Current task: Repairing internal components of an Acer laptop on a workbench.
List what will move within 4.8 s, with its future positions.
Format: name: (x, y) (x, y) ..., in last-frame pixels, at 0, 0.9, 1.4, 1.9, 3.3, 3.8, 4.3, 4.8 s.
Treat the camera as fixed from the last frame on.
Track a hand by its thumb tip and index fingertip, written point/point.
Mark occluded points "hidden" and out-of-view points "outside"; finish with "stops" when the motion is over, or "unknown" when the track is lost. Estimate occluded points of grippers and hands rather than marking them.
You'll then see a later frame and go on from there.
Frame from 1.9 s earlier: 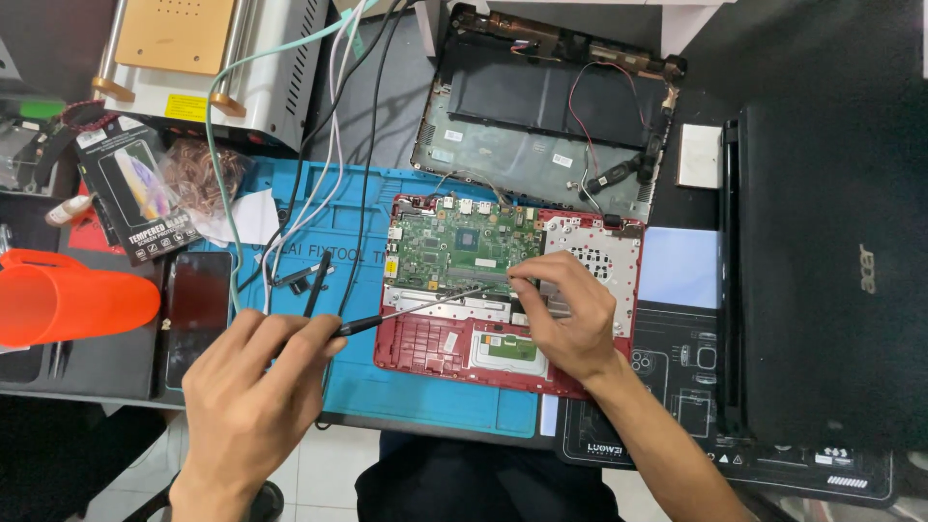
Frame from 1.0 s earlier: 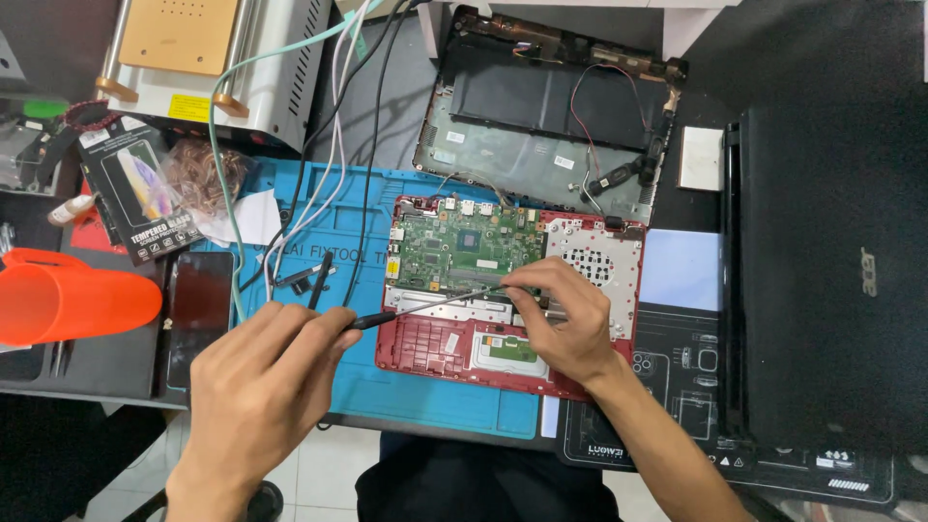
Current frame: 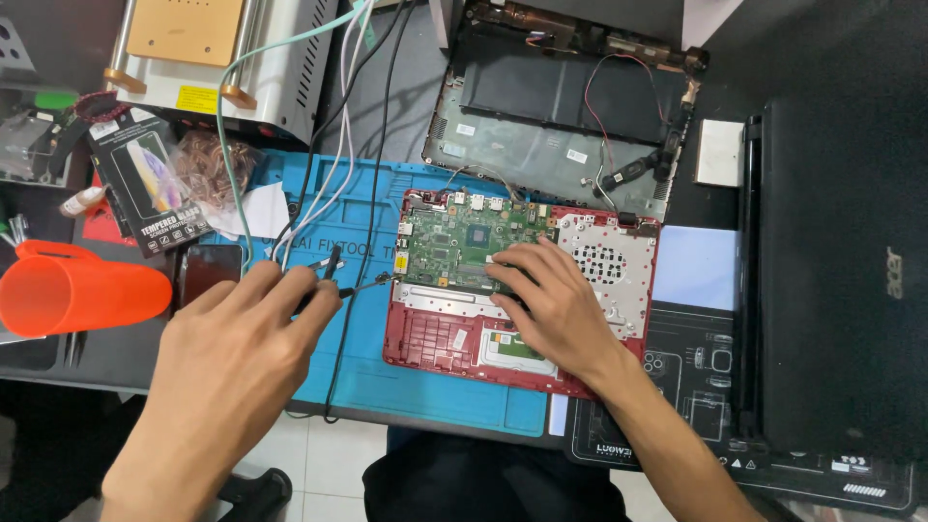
black-handled precision screwdriver: (349, 291) (374, 294) (381, 290) (387, 286) (361, 284) (398, 302) (412, 302) (415, 298)
left hand: (288, 337)/(315, 298) (342, 333)/(368, 286) (339, 322)/(354, 293) (334, 322)/(343, 300) (343, 297)/(303, 297) (355, 321)/(346, 304) (349, 322)/(370, 291) (353, 315)/(372, 283)
right hand: (498, 302)/(491, 270) (497, 302)/(492, 272) (498, 302)/(490, 274) (499, 303)/(491, 275) (496, 302)/(492, 272) (500, 299)/(497, 284) (501, 311)/(500, 297) (496, 310)/(502, 296)

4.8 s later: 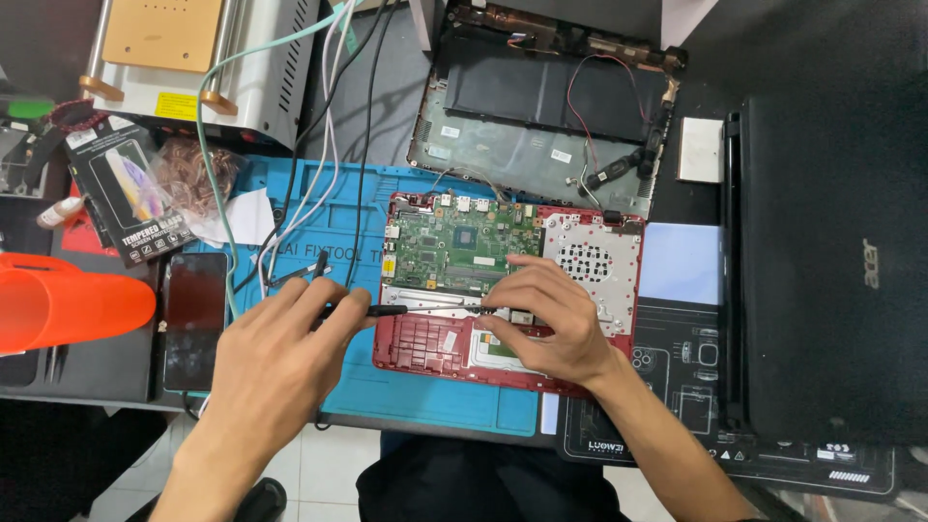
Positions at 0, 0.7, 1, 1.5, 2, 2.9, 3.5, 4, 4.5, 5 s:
black-handled precision screwdriver: (402, 309) (401, 307) (400, 308) (424, 275) (437, 263) (436, 261) (431, 262) (431, 263) (418, 267) (396, 309)
left hand: (339, 328)/(358, 296) (360, 323)/(357, 299) (362, 324)/(356, 304) (392, 278)/(387, 264) (411, 262)/(404, 250) (408, 262)/(401, 252) (402, 261)/(397, 256) (398, 265)/(396, 254) (383, 269)/(380, 255) (333, 344)/(358, 314)
right hand: (485, 317)/(489, 304) (497, 308)/(501, 290) (506, 308)/(504, 290) (506, 299)/(515, 279) (521, 285)/(527, 270) (530, 269)/(533, 260) (550, 256)/(553, 247) (542, 261)/(549, 243) (532, 266)/(537, 250) (486, 315)/(477, 273)

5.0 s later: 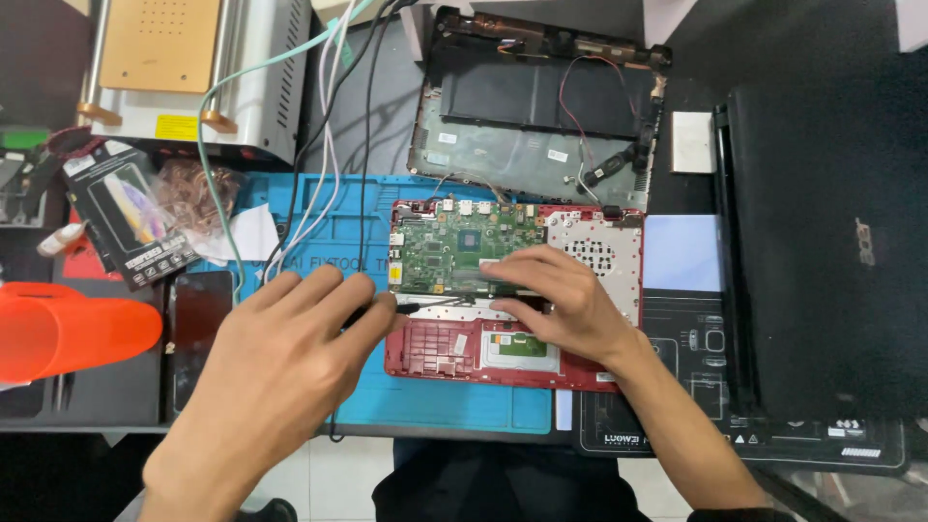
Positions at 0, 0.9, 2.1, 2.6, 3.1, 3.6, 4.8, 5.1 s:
black-handled precision screwdriver: (413, 307) (377, 302) hidden (384, 303) (380, 299) hidden (369, 300) (355, 302)
left hand: (354, 346)/(378, 314) (322, 353)/(352, 311) (311, 348)/(334, 306) (311, 348)/(331, 313) (315, 337)/(338, 304) (342, 341)/(371, 300) (343, 315)/(303, 311) (331, 323)/(297, 318)

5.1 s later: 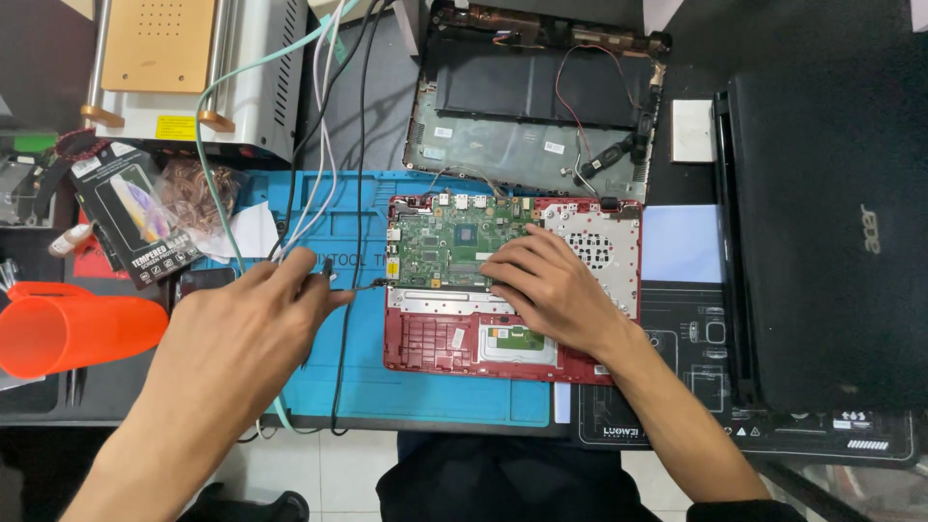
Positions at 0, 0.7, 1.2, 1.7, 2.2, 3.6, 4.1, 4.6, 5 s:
black-handled precision screwdriver: (357, 290) (363, 304) (384, 315) (398, 319) (405, 318) (380, 311) (375, 316) (381, 315) (367, 327)
left hand: (332, 311)/(299, 305) (324, 324)/(319, 299) (347, 332)/(344, 306) (350, 338)/(357, 310) (345, 343)/(365, 311) (354, 330)/(335, 313) (347, 335)/(331, 319) (350, 335)/(337, 314) (335, 351)/(322, 330)
right hand: (497, 293)/(485, 272) (486, 302)/(481, 270) (488, 305)/(487, 292) (477, 319)/(486, 292) (487, 305)/(488, 297) (505, 285)/(509, 283) (492, 286)/(497, 276) (496, 286)/(502, 274) (485, 308)/(486, 263)

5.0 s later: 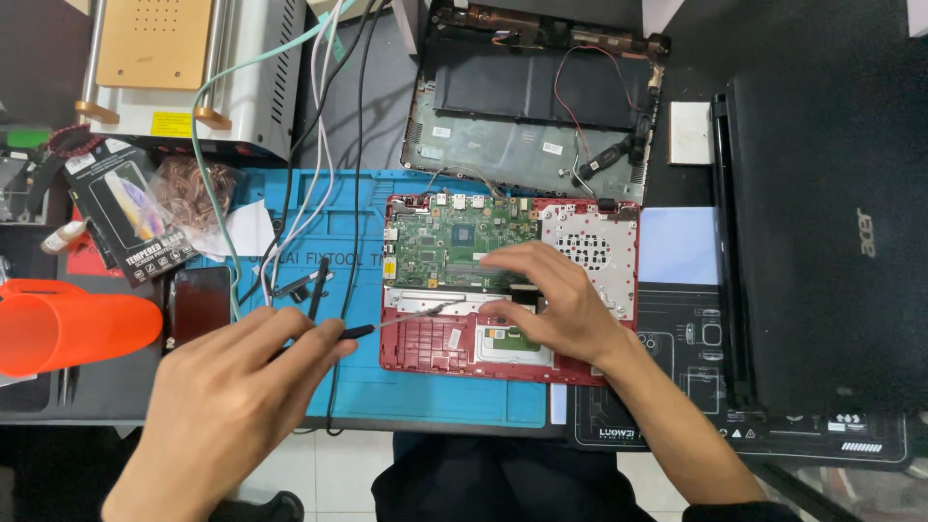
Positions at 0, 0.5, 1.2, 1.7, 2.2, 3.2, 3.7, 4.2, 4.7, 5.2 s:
black-handled precision screwdriver: (370, 329) (333, 303) (369, 290) (361, 295) (378, 289) (352, 289) (344, 291) (329, 298) (325, 301) (346, 315)
left hand: (337, 353)/(325, 332) (284, 347)/(312, 303) (317, 347)/(351, 301) (324, 338)/(363, 289) (324, 335)/(342, 299) (333, 315)/(314, 293) (328, 317)/(310, 291) (306, 319)/(275, 315) (267, 337)/(277, 307) (294, 340)/(300, 310)
right hand: (487, 310)/(489, 265) (493, 292)/(488, 267) (493, 295)/(486, 270) (491, 295)/(486, 271) (494, 292)/(483, 273) (496, 292)/(483, 273) (496, 291)/(483, 271) (494, 291)/(485, 272) (495, 290)/(486, 271) (482, 304)/(479, 277)

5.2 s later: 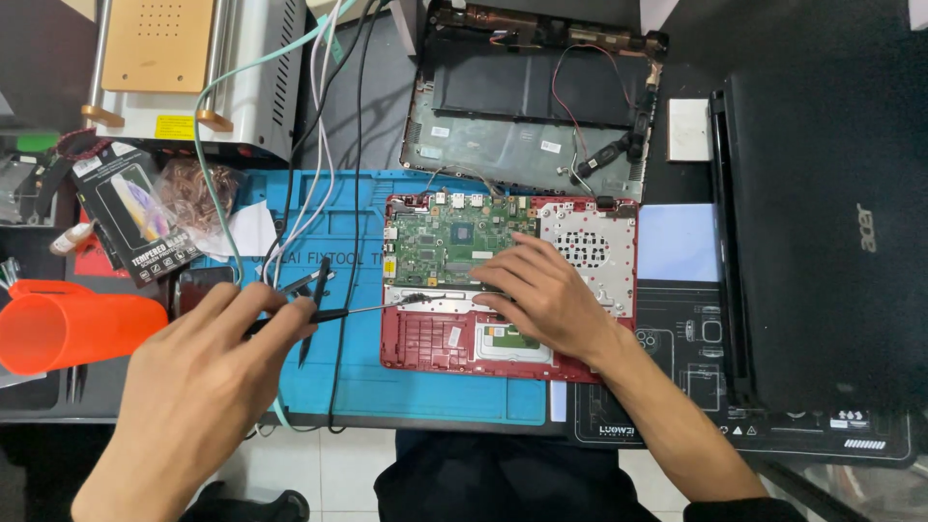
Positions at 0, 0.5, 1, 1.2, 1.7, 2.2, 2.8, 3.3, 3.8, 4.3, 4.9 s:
black-handled precision screwdriver: (344, 313) (379, 314) (396, 319) (394, 318) (404, 321) (405, 322) (385, 310) (385, 312) (373, 322) (329, 300) (343, 298)
left hand: (292, 339)/(298, 308) (334, 335)/(333, 306) (351, 342)/(351, 321) (336, 348)/(351, 320) (339, 350)/(365, 316) (343, 350)/(364, 321) (350, 332)/(337, 318) (351, 334)/(337, 317) (337, 345)/(331, 320) (285, 337)/(296, 300) (328, 338)/(312, 312)
right hand: (480, 303)/(477, 276) (476, 313)/(479, 301) (477, 317)/(481, 299) (471, 324)/(475, 302) (477, 318)/(476, 308) (481, 312)/(475, 301) (507, 271)/(515, 274) (505, 282)/(501, 277) (485, 303)/(478, 268) (490, 287)/(485, 261) (490, 287)/(484, 261)

